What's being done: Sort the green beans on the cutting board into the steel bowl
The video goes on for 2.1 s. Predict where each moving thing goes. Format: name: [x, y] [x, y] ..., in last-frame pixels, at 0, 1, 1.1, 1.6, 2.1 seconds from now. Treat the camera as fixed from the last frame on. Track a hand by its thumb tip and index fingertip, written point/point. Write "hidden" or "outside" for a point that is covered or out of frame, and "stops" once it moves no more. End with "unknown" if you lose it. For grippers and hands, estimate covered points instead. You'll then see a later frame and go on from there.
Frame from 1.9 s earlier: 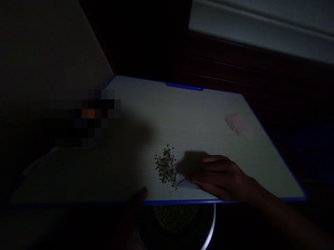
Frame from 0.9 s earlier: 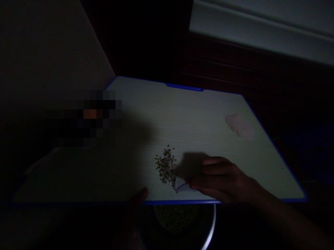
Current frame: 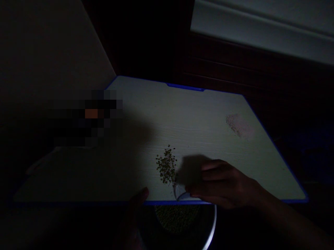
small clear plastic scraper: [183, 194] [191, 153] [189, 159] [204, 137] [238, 123]
right hand: [199, 199]/[189, 196] [205, 162]/[198, 161] [205, 165]/[197, 166] [213, 141]/[207, 139] [248, 126]/[245, 124]

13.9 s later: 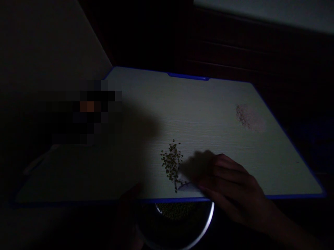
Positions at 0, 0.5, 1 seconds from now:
small clear plastic scraper: [186, 186] [181, 184] [179, 189]
right hand: [205, 188]/[195, 184] [201, 188]/[191, 183] [199, 197]/[188, 190]

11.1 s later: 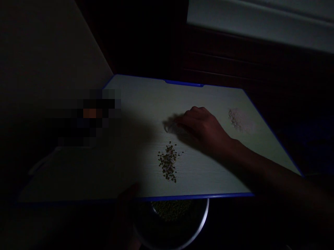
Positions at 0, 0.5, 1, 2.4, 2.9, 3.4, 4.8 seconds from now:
small clear plastic scraper: [171, 127] [177, 156] [194, 171] [218, 178] [212, 176] [213, 189] [207, 187]
small pile of green beans: [168, 162] [169, 166] [174, 171] stops
right hand: [181, 129]/[173, 126] [190, 152]/[176, 153] [220, 177]/[205, 175] [237, 179]/[227, 177] [231, 176]/[219, 172] [230, 187]/[218, 185] [224, 190]/[213, 188]

